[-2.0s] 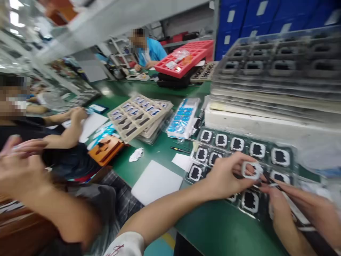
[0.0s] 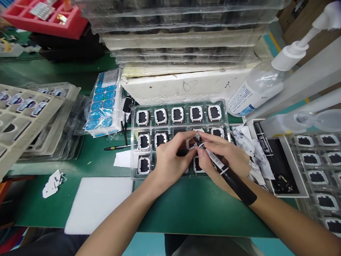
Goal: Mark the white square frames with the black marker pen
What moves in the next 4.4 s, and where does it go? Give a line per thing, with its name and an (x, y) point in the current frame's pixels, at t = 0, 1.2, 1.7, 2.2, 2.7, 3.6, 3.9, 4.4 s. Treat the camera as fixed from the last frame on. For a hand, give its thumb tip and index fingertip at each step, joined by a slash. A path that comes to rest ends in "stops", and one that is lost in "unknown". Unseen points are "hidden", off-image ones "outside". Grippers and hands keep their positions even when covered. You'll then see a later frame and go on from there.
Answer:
black marker pen: (228, 174) (230, 175) (231, 176) (231, 175) (231, 173) (234, 178) (233, 176) (232, 174)
left hand: (194, 147)/(196, 136) (193, 146)/(197, 137) (194, 146)/(197, 137) (195, 147)/(198, 138) (195, 147)/(198, 138) (205, 152)/(194, 136) (200, 151)/(195, 136) (197, 148)/(195, 137)
right hand: (200, 150)/(200, 147) (201, 148)/(199, 150) (201, 147)/(200, 150) (202, 147)/(199, 151) (202, 147)/(199, 151) (202, 149)/(201, 154) (203, 148)/(201, 152) (202, 148)/(202, 151)

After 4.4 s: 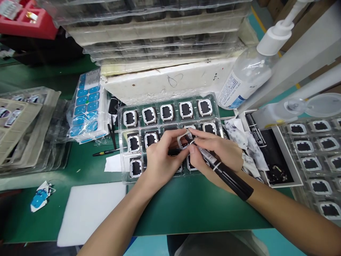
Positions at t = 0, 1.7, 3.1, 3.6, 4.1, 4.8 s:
black marker pen: (223, 169) hidden hidden (228, 186) (226, 175) (257, 154)
white square frame: (184, 139) (183, 141) (181, 142) (181, 142) (175, 135) (172, 138)
left hand: (188, 145)/(185, 133) (197, 157)/(185, 134) (195, 154)/(182, 137) (193, 152)/(185, 136) (182, 143)/(181, 126) (178, 143)/(175, 129)

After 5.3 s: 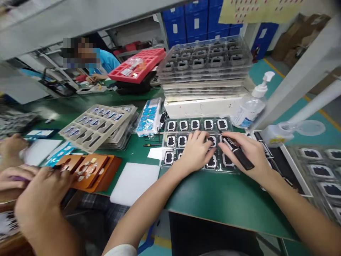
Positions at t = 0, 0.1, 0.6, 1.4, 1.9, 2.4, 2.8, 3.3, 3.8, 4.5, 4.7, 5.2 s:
black marker pen: (237, 151) (237, 150) (239, 151) (248, 150) (245, 149) (243, 150) (243, 154) (242, 155) (240, 155) (240, 154) (255, 159) (250, 163)
white square frame: (212, 141) (212, 141) (212, 141) (211, 140) (215, 146) (214, 146) (214, 145) (214, 145) (214, 145) (214, 144) (214, 145) (215, 148)
left hand: (215, 148)/(211, 145) (215, 148)/(210, 145) (213, 149)/(210, 146) (214, 147)/(213, 145) (218, 154)/(217, 153) (219, 155)/(215, 137) (219, 153)/(215, 139) (218, 152)/(215, 140) (217, 151)/(216, 140) (220, 154)/(216, 137) (220, 155)/(215, 139) (218, 154)/(217, 142)
right hand: (221, 144)/(221, 135) (222, 144)/(222, 135) (224, 143)/(224, 135) (229, 140)/(232, 131) (225, 142)/(228, 132) (222, 145)/(226, 132) (222, 147)/(227, 133) (222, 148)/(226, 134) (222, 148)/(226, 134) (222, 147)/(226, 133) (228, 144)/(229, 138) (224, 152)/(228, 152)

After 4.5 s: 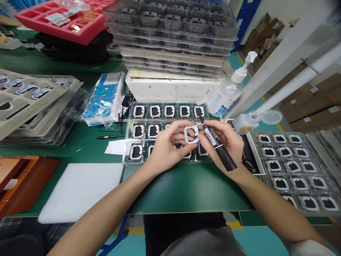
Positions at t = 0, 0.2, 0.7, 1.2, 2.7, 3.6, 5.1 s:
black marker pen: (218, 145) (233, 151) (228, 155) (227, 155) (225, 154) (225, 156) (230, 167)
white square frame: (191, 134) (191, 134) (191, 138) (191, 138) (192, 140) (192, 141) (192, 138)
left hand: (197, 146)/(194, 126) (197, 146)/(193, 128) (195, 145)/(195, 131) (194, 145)/(195, 132) (194, 145)/(196, 134) (195, 146)/(196, 134) (204, 152)/(192, 134)
right hand: (200, 137)/(205, 122) (207, 135)/(208, 127) (202, 143)/(207, 144) (201, 143)/(205, 144) (201, 141)/(203, 143) (201, 143)/(204, 145) (202, 147)/(205, 150)

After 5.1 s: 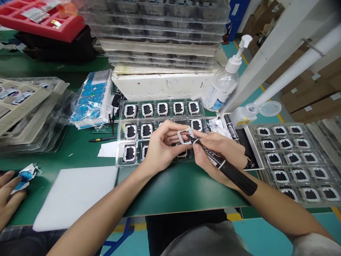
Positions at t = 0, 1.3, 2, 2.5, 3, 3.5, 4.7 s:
black marker pen: (225, 166) (225, 161) (225, 160) (223, 160) (223, 159) (221, 159) (228, 162)
left hand: (198, 150)/(185, 132) (190, 148)/(188, 130) (185, 142)/(191, 131) (186, 142)/(191, 131) (186, 142)/(190, 130) (186, 142)/(190, 131) (193, 150)/(188, 129)

